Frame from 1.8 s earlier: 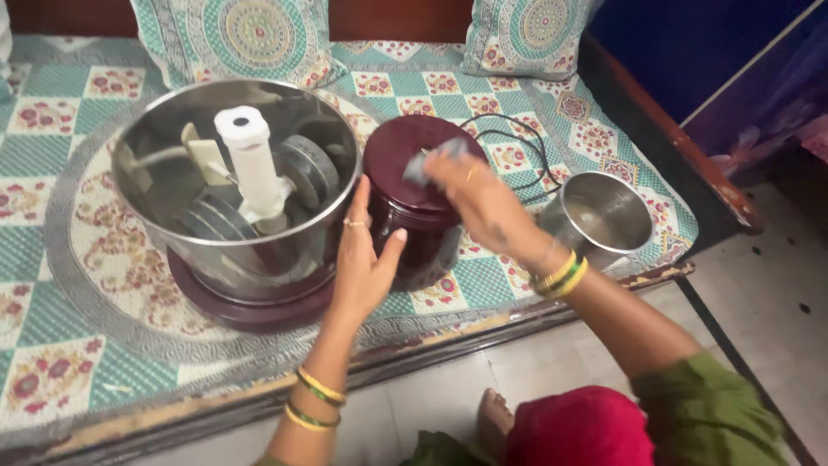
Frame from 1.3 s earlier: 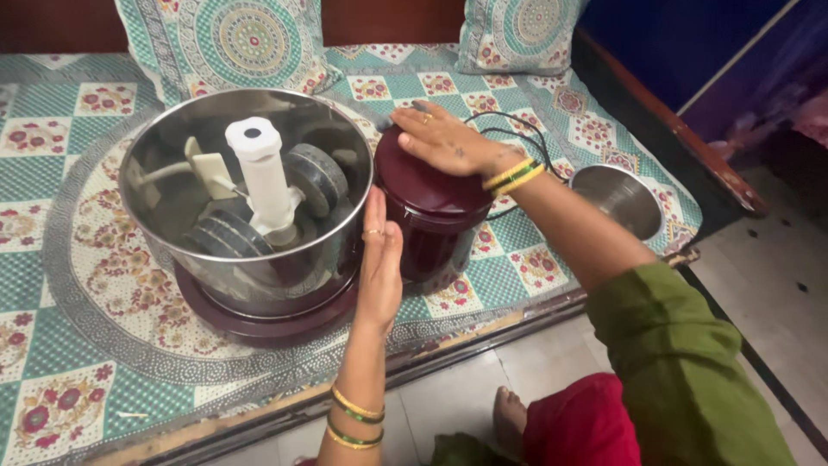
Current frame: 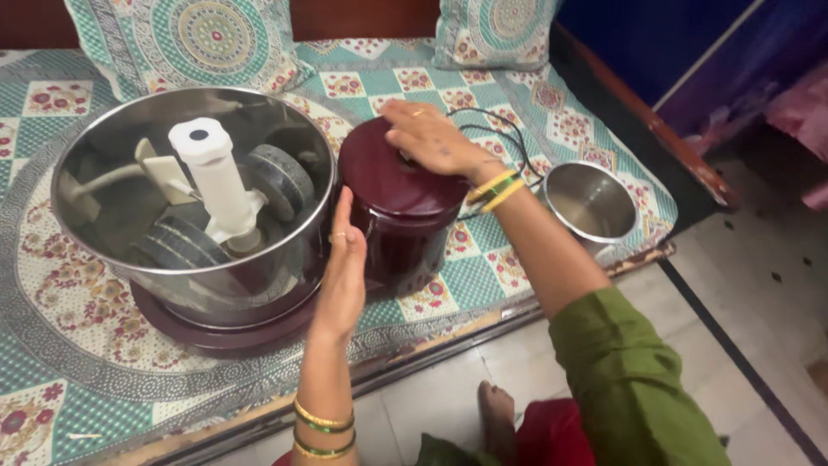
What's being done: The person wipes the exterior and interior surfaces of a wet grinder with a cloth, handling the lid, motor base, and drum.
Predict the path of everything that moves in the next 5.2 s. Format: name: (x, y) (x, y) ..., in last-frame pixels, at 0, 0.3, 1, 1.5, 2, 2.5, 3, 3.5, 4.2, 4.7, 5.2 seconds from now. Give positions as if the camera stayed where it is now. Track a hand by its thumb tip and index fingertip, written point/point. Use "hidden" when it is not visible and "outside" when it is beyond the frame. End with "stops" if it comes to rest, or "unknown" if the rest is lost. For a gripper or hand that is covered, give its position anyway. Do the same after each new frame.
gray cleaning cloth: hidden (469, 161) (362, 115) (361, 153) (397, 275) (388, 253) (454, 163) (420, 270) (409, 251) (432, 117) (452, 184)
left hand: (350, 230)/(346, 192) (342, 235)/(344, 195) (327, 233)/(331, 192) (324, 240)/(329, 206) (358, 230)/(344, 208) (340, 238)/(339, 212) (345, 255)/(341, 219) (348, 255)/(345, 215) (338, 255)/(337, 213) (393, 278)/(344, 218) (396, 285)/(351, 226)
right hand: (391, 137)/(383, 110) (429, 198)/(442, 156) (374, 115)/(371, 100) (347, 213)/(345, 176) (408, 282)/(409, 273) (375, 281)/(380, 248) (454, 142)/(432, 125) (417, 263)/(449, 242) (402, 252)/(448, 221) (407, 90)/(370, 108) (433, 162)/(411, 164)

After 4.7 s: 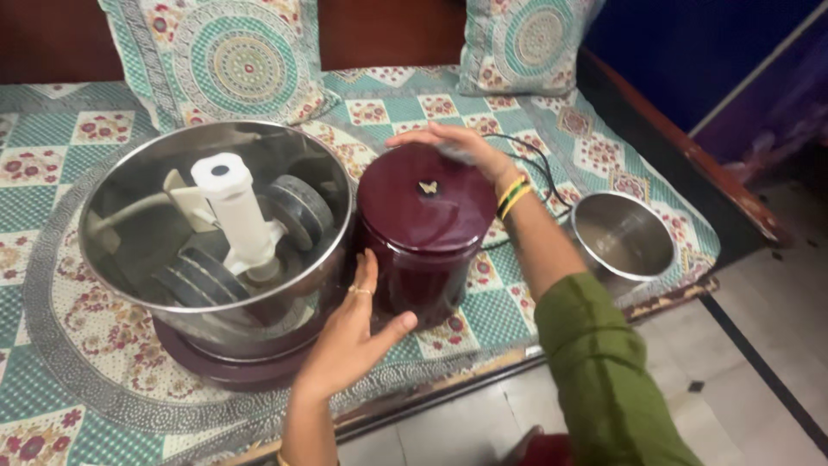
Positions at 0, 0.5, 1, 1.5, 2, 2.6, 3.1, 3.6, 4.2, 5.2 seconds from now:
gray cleaning cloth: (455, 153) (475, 220) (494, 288) (443, 218) (383, 188) (406, 193) (434, 200) (394, 198) (441, 158) (448, 152)
left hand: (410, 315)/(364, 251) (412, 322)/(371, 259) (393, 323)/(379, 259) (396, 321)/(380, 258) (400, 326)/(373, 259) (403, 336)/(370, 256) (403, 339)/(370, 257) (406, 334)/(372, 255) (416, 337)/(375, 254) (413, 340)/(374, 256)
right hand: (431, 126)/(395, 142) (457, 194)/(435, 195) (496, 276)/(521, 245) (431, 212)/(439, 173) (365, 171)/(372, 158) (348, 189)/(362, 187) (457, 169)/(439, 183) (412, 231)/(382, 191) (438, 141)/(467, 171) (425, 156)/(407, 163)

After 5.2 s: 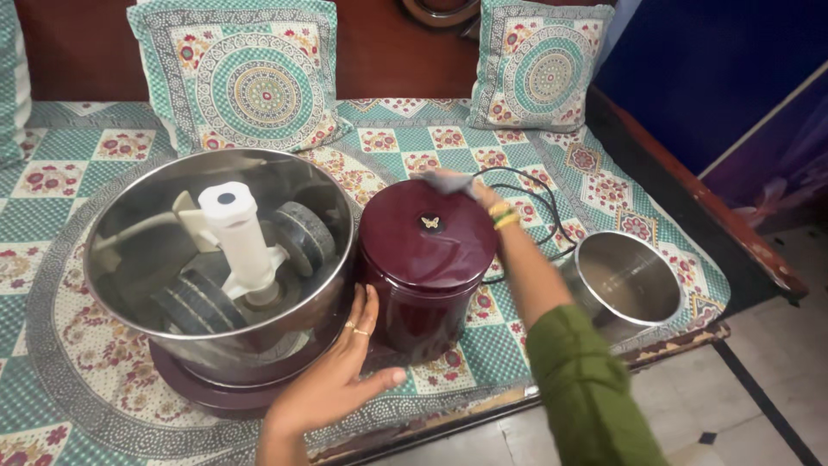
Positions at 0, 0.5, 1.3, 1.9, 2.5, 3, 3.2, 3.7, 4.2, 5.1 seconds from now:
gray cleaning cloth: (448, 183) (426, 208) (377, 264) (354, 388) (335, 372) (165, 338) (172, 277) (301, 387) (384, 357) (360, 348)
left hand: (402, 375)/(368, 286) (400, 377)/(369, 288) (335, 369)/(334, 334) (169, 394)/(157, 379) (145, 406)/(158, 377) (99, 411)/(110, 387) (60, 419)/(69, 394) (218, 364)/(174, 361) (224, 362)/(179, 356) (350, 384)/(344, 348)
right hand: (424, 186)/(408, 191) (485, 244)/(459, 243) (361, 298)/(346, 267) (310, 410)/(337, 367) (344, 400)/(316, 381) (147, 387)/(133, 349) (143, 333)/(160, 310) (324, 411)/(287, 398) (410, 373)/(388, 342) (373, 393)/(352, 352)

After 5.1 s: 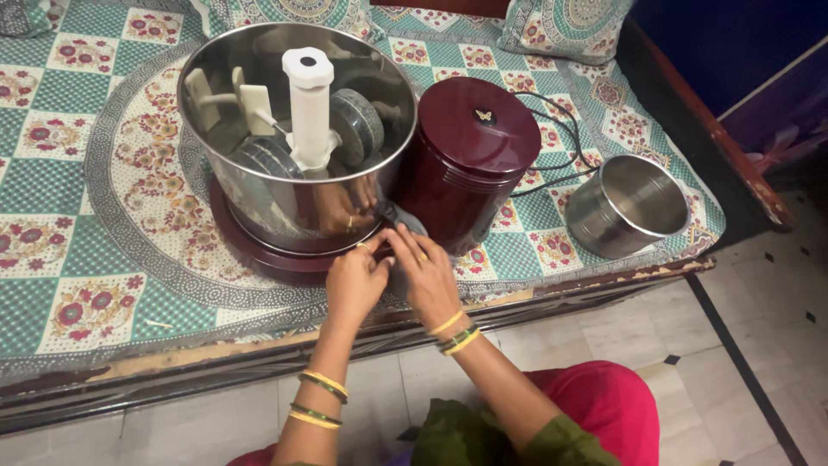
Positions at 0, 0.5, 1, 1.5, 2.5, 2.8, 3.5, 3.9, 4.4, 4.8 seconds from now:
gray cleaning cloth: (405, 227) (406, 241) (403, 224) (405, 236) (408, 228) (402, 224) (399, 222) (397, 211) (408, 262) (375, 232)
left hand: (390, 261)/(386, 231) (393, 259)/(386, 231) (391, 261)/(387, 232) (392, 262)/(386, 233) (391, 261)/(385, 231) (391, 262)/(387, 233) (388, 262)/(386, 233) (387, 260)/(384, 235) (391, 261)/(384, 233) (369, 261)/(366, 242)
right hand: (412, 267)/(400, 227) (411, 265)/(414, 220) (401, 262)/(403, 215) (409, 268)/(404, 226) (402, 267)/(397, 227) (401, 265)/(397, 223) (396, 267)/(392, 225) (386, 253)/(392, 205) (420, 264)/(426, 234) (375, 240)/(389, 227)

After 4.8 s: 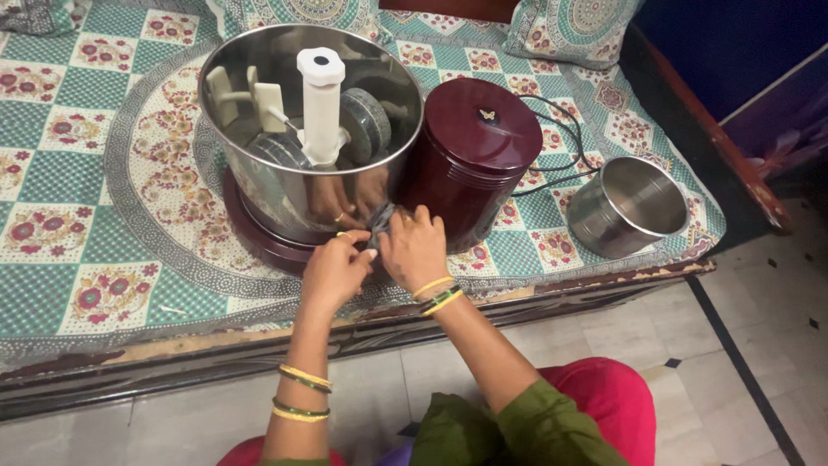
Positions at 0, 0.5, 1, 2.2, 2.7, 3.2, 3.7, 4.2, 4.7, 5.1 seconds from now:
gray cleaning cloth: (379, 225) (390, 245) (427, 253) (414, 219) (429, 151) (481, 234) (460, 170) (510, 132) (472, 210) (413, 212)
right hand: (380, 233)/(393, 220) (394, 272)/(378, 243) (447, 244)/(453, 227) (428, 248)/(413, 223) (417, 148)/(420, 118) (474, 235)/(478, 214) (418, 140)/(422, 108) (503, 101)/(497, 92) (495, 174)/(508, 162) (423, 230)/(404, 204)

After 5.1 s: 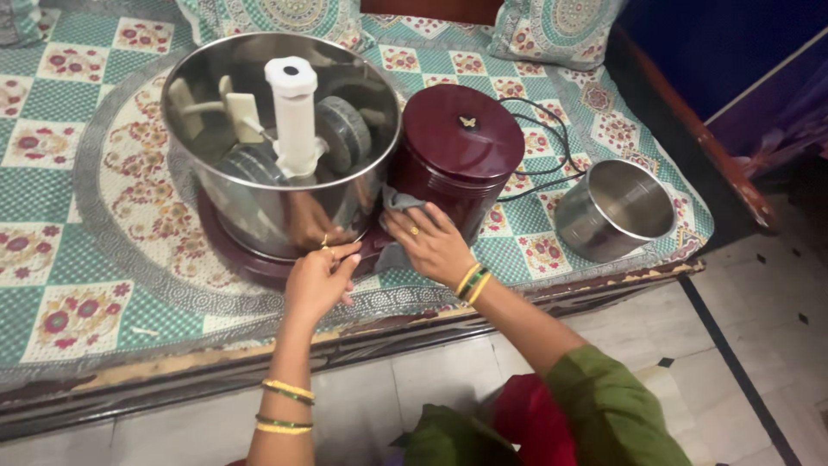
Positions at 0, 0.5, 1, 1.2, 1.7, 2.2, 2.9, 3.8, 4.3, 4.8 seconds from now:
gray cleaning cloth: (399, 223) (398, 257) (383, 243) (400, 263) (387, 237) (372, 236) (407, 262) (391, 245) (385, 260) (353, 254)
left hand: (358, 257)/(360, 244) (360, 259)/(361, 246) (357, 260)/(360, 247) (356, 262)/(361, 247) (355, 261)/(360, 246) (354, 260)/(356, 245) (352, 260)/(359, 247) (320, 264)/(316, 267) stops
right hand: (409, 241)/(389, 215) (407, 260)/(400, 233) (373, 279)/(369, 253) (407, 292)/(389, 264) (395, 244)/(390, 223) (371, 246)/(377, 213) (381, 301)/(381, 258) (395, 262)/(384, 235) (401, 285)/(382, 266) (358, 278)/(343, 257)

